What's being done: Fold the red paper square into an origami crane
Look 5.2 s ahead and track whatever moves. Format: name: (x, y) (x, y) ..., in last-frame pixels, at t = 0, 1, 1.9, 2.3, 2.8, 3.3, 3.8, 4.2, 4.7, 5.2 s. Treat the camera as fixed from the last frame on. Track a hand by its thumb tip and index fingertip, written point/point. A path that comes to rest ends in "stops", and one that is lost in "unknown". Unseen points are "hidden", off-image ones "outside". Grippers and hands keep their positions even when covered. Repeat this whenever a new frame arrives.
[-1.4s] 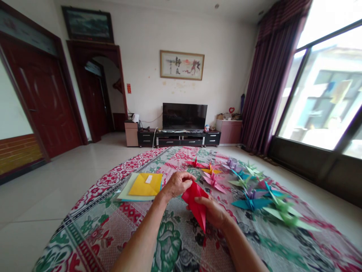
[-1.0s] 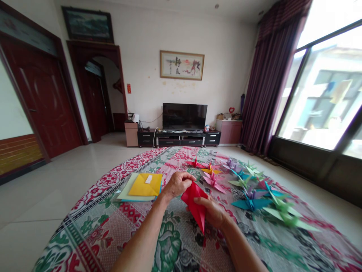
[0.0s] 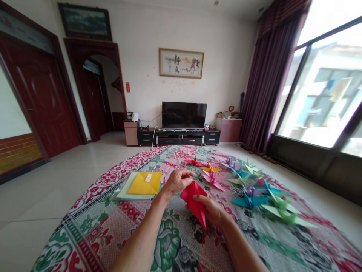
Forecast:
red origami paper: (195, 199) (200, 190) (207, 185) (206, 184) (204, 182) (203, 183) (201, 191) (200, 195) (198, 196) (192, 187)
left hand: (192, 179)/(195, 176) (193, 188)/(197, 173) (198, 187)/(203, 186) (199, 186)/(199, 187) (196, 181)/(195, 179) (198, 185)/(197, 185) (199, 191)/(199, 192) (200, 192)/(199, 194) (199, 190)/(198, 194) (191, 181)/(191, 185)
right hand: (193, 195)/(189, 200) (197, 187)/(194, 187) (205, 184)/(203, 184) (206, 183)/(204, 184) (202, 184)/(201, 181) (202, 184)/(201, 184) (204, 183)/(202, 181) (204, 182)/(202, 183) (199, 185)/(198, 187) (197, 187)/(195, 185)

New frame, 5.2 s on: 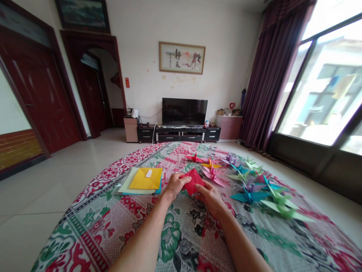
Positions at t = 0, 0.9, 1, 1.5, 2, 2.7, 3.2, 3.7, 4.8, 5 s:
red origami paper: (192, 182) (196, 173) (195, 173) (194, 180) (193, 177) (191, 176) (190, 177) (190, 179) (193, 182) (194, 183)
left hand: (192, 177)/(192, 180) (197, 179)/(199, 176) (196, 177)/(197, 176) (192, 177)/(194, 180) (196, 181)/(196, 182) (194, 180)/(194, 180) (194, 180)/(194, 178) (194, 181)/(195, 179) (194, 180)/(197, 178) (192, 181)/(195, 176)
right hand: (198, 183)/(195, 180) (196, 185)/(194, 179) (195, 187)/(191, 179) (199, 181)/(201, 175) (198, 180)/(200, 175) (197, 184)/(198, 171) (198, 184)/(197, 174) (199, 184)/(198, 179) stops

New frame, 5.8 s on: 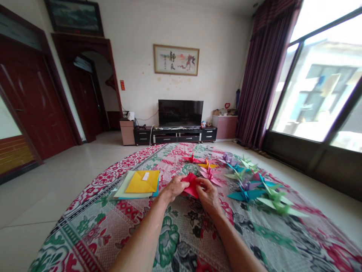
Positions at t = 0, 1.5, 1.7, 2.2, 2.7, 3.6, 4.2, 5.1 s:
red origami paper: (191, 184) (190, 188) (189, 188) (190, 191) (190, 191) (195, 186) (200, 181) (202, 180)
left hand: (192, 185)/(195, 182) (193, 182)/(195, 182) (192, 182)/(195, 181) (195, 182)/(197, 184) (195, 177)/(196, 181) (192, 178)/(194, 177) (193, 178)/(193, 178) (198, 184)/(197, 190)
right hand: (197, 185)/(195, 180) (195, 183)/(194, 182) (194, 183)/(193, 181) (196, 182)/(196, 179) (197, 180)/(196, 177) (197, 183)/(199, 175) (198, 181)/(200, 172) (198, 181)/(197, 184)

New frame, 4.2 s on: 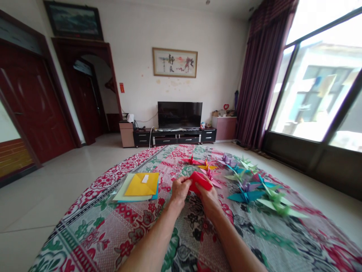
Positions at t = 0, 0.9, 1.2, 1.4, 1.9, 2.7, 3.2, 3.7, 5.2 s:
red origami paper: (199, 183) (201, 182) (203, 183) (205, 182) (194, 183) (192, 183) (190, 185) (191, 184) (189, 183)
left hand: (192, 179)/(193, 180) (198, 186)/(197, 192) (201, 187)/(199, 194) (198, 185)/(197, 192) (187, 174)/(188, 180) (186, 176)/(189, 182) (187, 178)/(189, 186) (188, 180)/(186, 187) (184, 181)/(187, 178)
right hand: (197, 183)/(199, 174) (197, 183)/(197, 186) (199, 183)/(199, 185) (200, 183)/(201, 185) (191, 187)/(197, 178) (191, 186)/(200, 177) (191, 189)/(190, 181) (191, 189)/(191, 179) (188, 187)/(188, 185)

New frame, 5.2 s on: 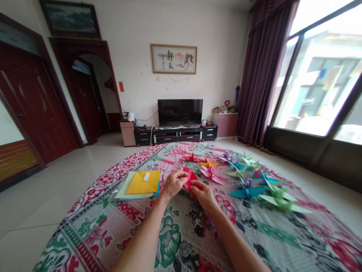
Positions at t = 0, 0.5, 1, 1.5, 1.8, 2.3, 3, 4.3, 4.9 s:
left hand: (185, 179)/(188, 176) (185, 179)/(186, 167) (185, 180)/(191, 181) (187, 176)/(189, 170) (189, 179)/(188, 171) (193, 185)/(195, 182) (189, 177)/(189, 170) (190, 182)/(192, 177) (191, 184)/(195, 182)
right hand: (189, 184)/(189, 183) (190, 184)/(193, 176) (192, 183)/(201, 171) (195, 182)/(202, 171) (193, 183)/(200, 172) (197, 179)/(198, 175) (198, 181)/(198, 172) (197, 181)/(198, 175) (198, 182)/(196, 179)

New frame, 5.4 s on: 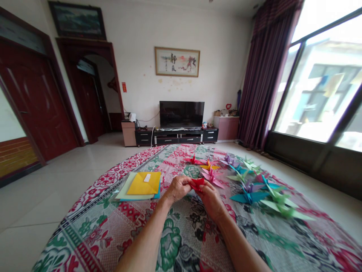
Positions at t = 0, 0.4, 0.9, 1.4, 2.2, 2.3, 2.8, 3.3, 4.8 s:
red origami paper: (197, 184) (199, 185) (199, 189) (199, 191) (198, 194) (198, 194) (198, 195) (199, 192) (204, 196)
left hand: (192, 187)/(198, 186) (188, 183)/(192, 175) (193, 184)/(194, 183) (195, 186)/(196, 183) (194, 186)/(199, 185) (195, 186)/(199, 186) (195, 187)/(201, 183) (194, 184)/(199, 182) (201, 194)/(204, 192)

